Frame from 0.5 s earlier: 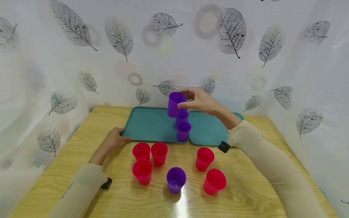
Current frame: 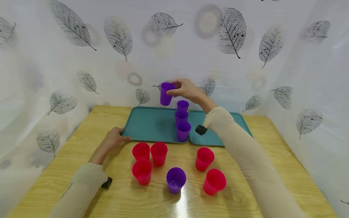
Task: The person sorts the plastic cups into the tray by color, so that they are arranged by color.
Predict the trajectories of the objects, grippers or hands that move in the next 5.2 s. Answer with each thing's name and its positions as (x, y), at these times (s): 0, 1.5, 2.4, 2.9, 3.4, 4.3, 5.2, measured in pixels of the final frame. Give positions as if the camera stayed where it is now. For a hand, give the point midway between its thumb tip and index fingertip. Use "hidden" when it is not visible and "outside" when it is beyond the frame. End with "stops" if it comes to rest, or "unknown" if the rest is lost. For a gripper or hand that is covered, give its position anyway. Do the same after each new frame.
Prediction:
purple plastic cup: (167, 94) (158, 113) stops
right hand: (167, 88) (158, 108) (165, 100) (173, 109) (178, 130) (179, 170) (175, 179)

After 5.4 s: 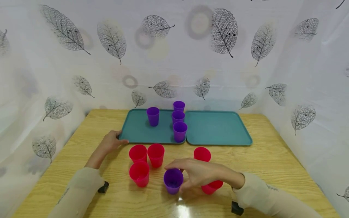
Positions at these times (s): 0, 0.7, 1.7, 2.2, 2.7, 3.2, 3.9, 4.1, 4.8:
purple plastic cup: (173, 180) (173, 177) (169, 129) (162, 118) (156, 121) (154, 126) (154, 129) stops
right hand: (171, 180) (171, 176) (167, 124) (159, 113) (154, 116) (152, 121) (152, 122) (153, 116) (178, 100)

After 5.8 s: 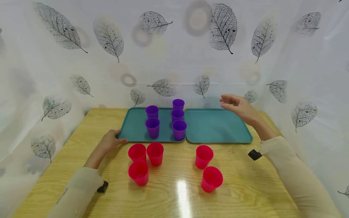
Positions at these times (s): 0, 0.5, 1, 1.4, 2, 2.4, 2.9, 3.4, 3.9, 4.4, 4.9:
left hand: (123, 135) (123, 136) (123, 136) (123, 136) (123, 136) (123, 136) (123, 135) (121, 133) (116, 133) (120, 136) (126, 147)
right hand: (222, 100) (233, 110) (243, 121) (248, 128) (248, 134) stops

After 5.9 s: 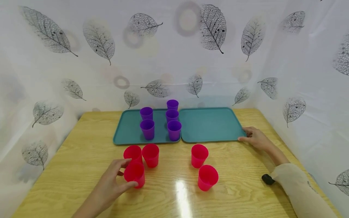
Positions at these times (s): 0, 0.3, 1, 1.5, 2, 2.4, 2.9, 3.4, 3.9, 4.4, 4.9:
red plastic cup: (135, 175) (135, 175) (136, 170) (150, 153) (172, 135) (184, 120) (196, 108) (204, 108) (205, 118) (207, 123) (207, 123)
left hand: (135, 172) (137, 172) (140, 164) (152, 147) (174, 129) (187, 112) (199, 100) (207, 100) (207, 112) (209, 117) (211, 109)

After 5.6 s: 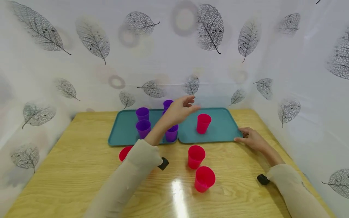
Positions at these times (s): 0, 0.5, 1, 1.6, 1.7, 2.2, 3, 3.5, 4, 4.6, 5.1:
red plastic cup: (125, 153) (125, 153) (125, 153) (125, 153) (125, 153) (129, 158) (128, 158) (124, 153) (129, 147) (135, 129) (154, 117)
left hand: (198, 101) (153, 112) (126, 127) (122, 145) (123, 147) (128, 154) (129, 154) (124, 149) (128, 142) (134, 124) (154, 111)

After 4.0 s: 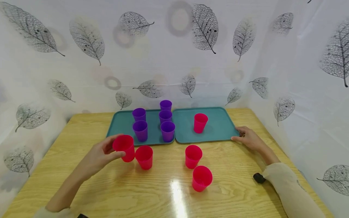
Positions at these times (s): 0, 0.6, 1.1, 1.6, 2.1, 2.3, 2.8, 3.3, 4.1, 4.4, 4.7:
red plastic cup: (125, 148) (130, 130) (149, 117) (169, 108) (184, 103) (186, 102) (187, 107) (187, 112) (186, 120) stops
left hand: (124, 143) (130, 125) (150, 112) (170, 102) (186, 98) (187, 97) (188, 101) (187, 106) (188, 108) (186, 105) (186, 101)

